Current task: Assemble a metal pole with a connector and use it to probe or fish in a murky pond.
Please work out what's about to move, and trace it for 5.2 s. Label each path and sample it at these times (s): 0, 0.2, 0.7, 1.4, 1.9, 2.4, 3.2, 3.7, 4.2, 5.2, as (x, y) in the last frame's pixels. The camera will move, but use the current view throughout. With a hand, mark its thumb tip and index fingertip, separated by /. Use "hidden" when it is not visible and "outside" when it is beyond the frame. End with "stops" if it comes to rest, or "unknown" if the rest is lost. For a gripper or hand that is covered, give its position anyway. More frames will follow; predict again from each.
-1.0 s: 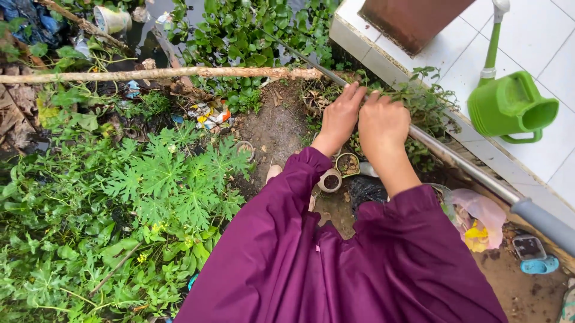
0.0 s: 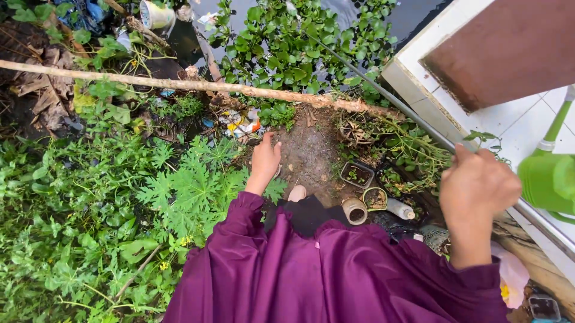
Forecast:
long metal pole with gray handle: (440, 139) (408, 131) (427, 149) (491, 187) (478, 215) (418, 228) (449, 247) (451, 227) (438, 253) (410, 295)
left hand: (279, 143)/(272, 133) (280, 140)/(274, 131) (289, 137)/(285, 128) (335, 176)/(334, 166) (344, 210)/(344, 199) (356, 223)/(355, 212) (319, 225)/(316, 215) (340, 218)/(337, 208) (389, 200)/(394, 186) (406, 295)/(418, 295)
right hand: (462, 160)/(459, 152) (427, 148)/(422, 142) (449, 173)/(441, 162) (509, 204)/(501, 198) (486, 224)/(489, 219) (416, 238)/(423, 230) (468, 282)/(473, 270) outside outside (415, 311)/(427, 293)

